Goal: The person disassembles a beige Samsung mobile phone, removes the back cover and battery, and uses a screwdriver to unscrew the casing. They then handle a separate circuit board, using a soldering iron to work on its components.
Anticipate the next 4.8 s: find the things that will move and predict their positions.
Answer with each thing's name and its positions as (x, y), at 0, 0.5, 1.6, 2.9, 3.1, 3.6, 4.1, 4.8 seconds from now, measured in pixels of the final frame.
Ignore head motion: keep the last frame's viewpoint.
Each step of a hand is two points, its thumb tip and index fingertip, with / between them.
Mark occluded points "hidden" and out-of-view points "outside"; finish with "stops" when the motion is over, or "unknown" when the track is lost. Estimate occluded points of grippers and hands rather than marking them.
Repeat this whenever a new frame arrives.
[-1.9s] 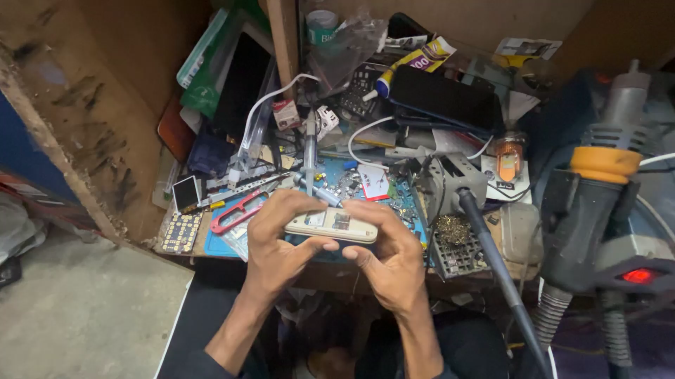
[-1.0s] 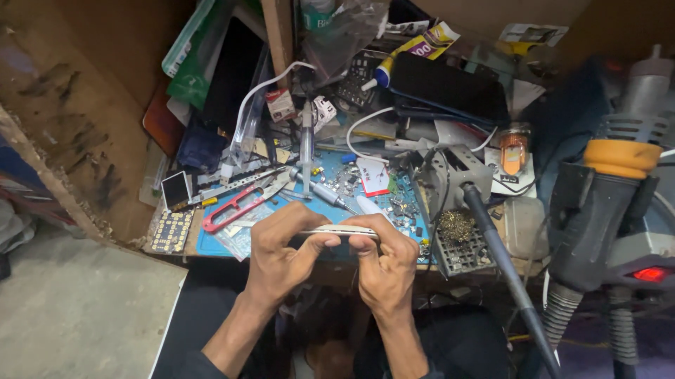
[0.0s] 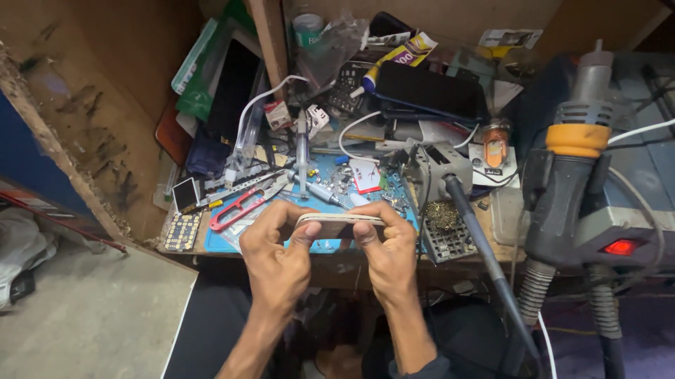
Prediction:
beige Samsung mobile phone: (339, 223) (340, 230) (345, 241) (356, 236) (350, 237) (313, 231) (317, 237) (317, 247)
left hand: (320, 219)/(312, 220) (326, 238)/(317, 207) (335, 251)/(327, 247) (337, 246)/(355, 207) (344, 248)/(355, 215) (317, 235)/(300, 196) (314, 238)/(303, 197) (319, 261)/(311, 214)
right hand: (356, 227)/(348, 219) (356, 237)/(351, 225) (377, 229)/(361, 212) (352, 240)/(343, 228) (363, 236)/(363, 212) (320, 252)/(307, 205) (325, 252)/(314, 205) (327, 260)/(314, 227)

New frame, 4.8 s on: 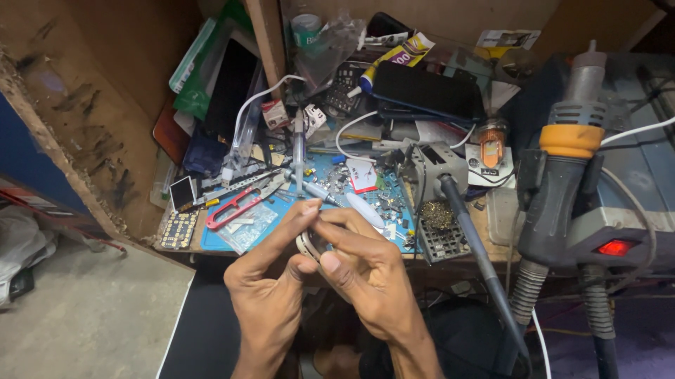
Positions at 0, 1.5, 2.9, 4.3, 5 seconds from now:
beige Samsung mobile phone: (312, 246) (320, 257) (309, 246) (335, 236) (324, 246)
left hand: (314, 260)/(307, 213) (302, 232)/(302, 239) (300, 244)/(301, 238) (307, 245)/(297, 219) (328, 256)/(319, 233)
right hand: (322, 259)/(309, 226) (324, 256)/(325, 235) (322, 240)/(324, 237) (380, 221)/(355, 223) (335, 244)/(334, 226)

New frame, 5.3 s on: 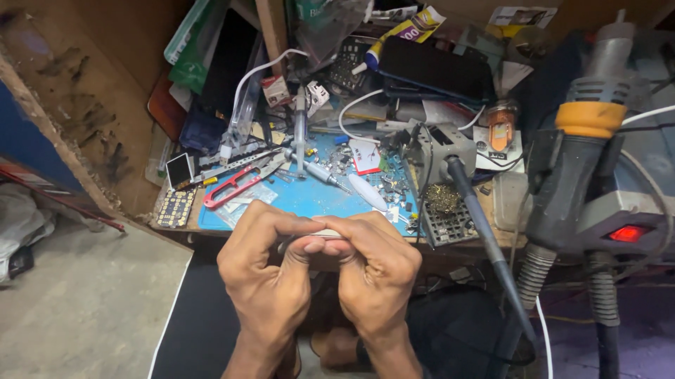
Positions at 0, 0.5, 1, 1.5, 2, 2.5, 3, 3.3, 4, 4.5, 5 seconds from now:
beige Samsung mobile phone: (320, 235) (300, 224) (305, 224) (302, 226) (313, 228) (307, 227) (308, 225) (306, 228) (311, 229) (308, 220) (310, 221)
left hand: (324, 226)/(312, 224) (274, 211)/(275, 208) (275, 208)/(305, 207) (261, 200)/(292, 202) (298, 221)/(310, 214) (273, 217)/(288, 216) (314, 220)/(302, 218) (311, 223)/(301, 224) (297, 224)/(294, 226) (282, 215)/(285, 216) (271, 212)/(282, 219)
right hand: (332, 232)/(329, 216) (298, 235)/(302, 215) (311, 225)/(297, 224) (305, 237)/(294, 227) (310, 241)/(310, 232) (315, 241)/(308, 215) (318, 230)/(317, 222) (315, 233)/(318, 226) (333, 227)/(321, 226) (342, 219)/(322, 206) (326, 241)/(325, 202)

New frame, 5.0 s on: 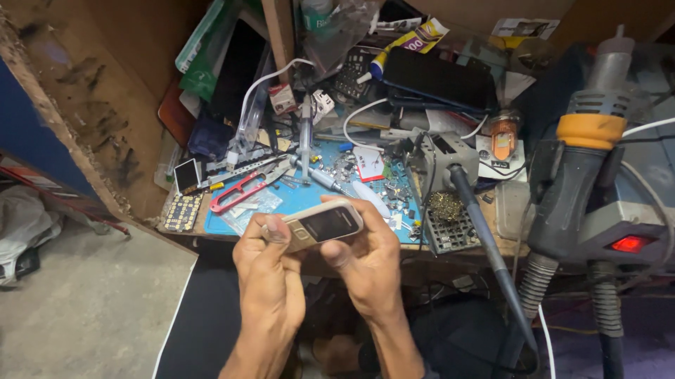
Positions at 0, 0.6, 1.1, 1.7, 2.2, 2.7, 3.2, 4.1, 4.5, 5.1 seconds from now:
beige Samsung mobile phone: (313, 226) (319, 230) (320, 231) (309, 235) (316, 229) (319, 236) (328, 234) (329, 232) (313, 223) (325, 226)
left hand: (275, 217)/(286, 224) (311, 219)/(312, 207) (307, 222)/(318, 213) (297, 220)/(305, 226) (287, 216)/(304, 213) (293, 221)/(328, 220) (348, 251)/(352, 214) (320, 231)/(326, 221) (272, 218)/(281, 199) (357, 253)/(337, 193)
right hand: (329, 247)/(329, 208) (310, 247)/(323, 234) (313, 240)/(315, 225) (310, 242)/(312, 232) (308, 242)/(309, 214) (308, 234)/(299, 210) (333, 245)/(325, 224) (365, 224)/(351, 203) (320, 232)/(320, 224) (336, 244)/(327, 220)

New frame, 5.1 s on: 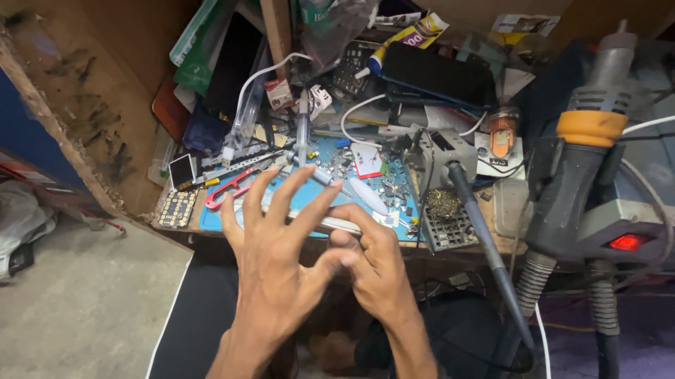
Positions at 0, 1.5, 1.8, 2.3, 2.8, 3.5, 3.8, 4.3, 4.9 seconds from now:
beige Samsung mobile phone: (322, 223) (338, 228) (342, 227) (337, 230) (344, 238) (348, 231) (339, 229) (335, 224) (335, 233)
left hand: (354, 250)/(334, 190) (325, 232)/(326, 197) (330, 234)/(322, 206) (362, 252)/(338, 178) (362, 258)/(360, 209) (347, 246)/(325, 193) (332, 237)/(316, 214) (333, 238)/(280, 185) (357, 240)/(358, 207)
right hand: (333, 241)/(324, 217) (347, 232)/(342, 214) (354, 228)/(341, 217) (328, 237)/(323, 234) (342, 244)/(331, 239) (358, 232)/(359, 208) (357, 230)/(351, 188) (348, 228)/(317, 212) (336, 231)/(329, 224)

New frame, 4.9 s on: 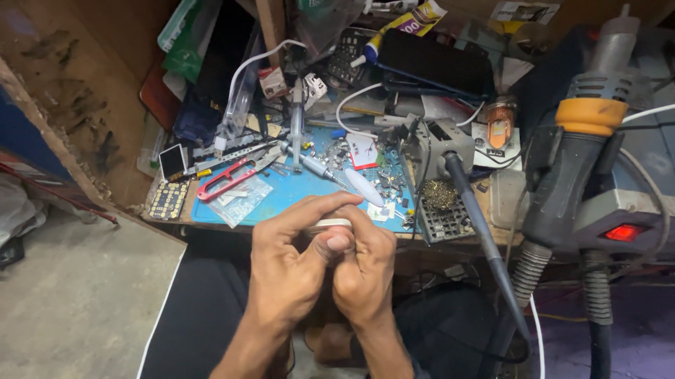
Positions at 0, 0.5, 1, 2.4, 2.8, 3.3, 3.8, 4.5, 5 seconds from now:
beige Samsung mobile phone: (330, 224) (331, 230) (298, 217) (259, 223) (233, 164) (248, 176) (256, 176) (250, 174) (283, 281)
silver precision screwdriver: (315, 167) (315, 167) (315, 167) (315, 167) (315, 167) (315, 167) (315, 167) (384, 170) (365, 256)
left hand: (352, 231)/(354, 199) (319, 226)/(324, 209) (252, 205)/(269, 194) (269, 236)/(265, 215) (246, 164)/(231, 149) (252, 173)/(243, 162) (262, 175)/(251, 160) (269, 175)/(270, 157) (293, 271)/(310, 272)
right hand: (332, 223)/(324, 216) (374, 216)/(339, 189) (314, 228)/(315, 217) (387, 197)/(391, 191) (416, 225)/(399, 205) (301, 246)/(300, 242) (334, 176)/(338, 153) (394, 197)/(398, 172) (365, 267)/(380, 243)

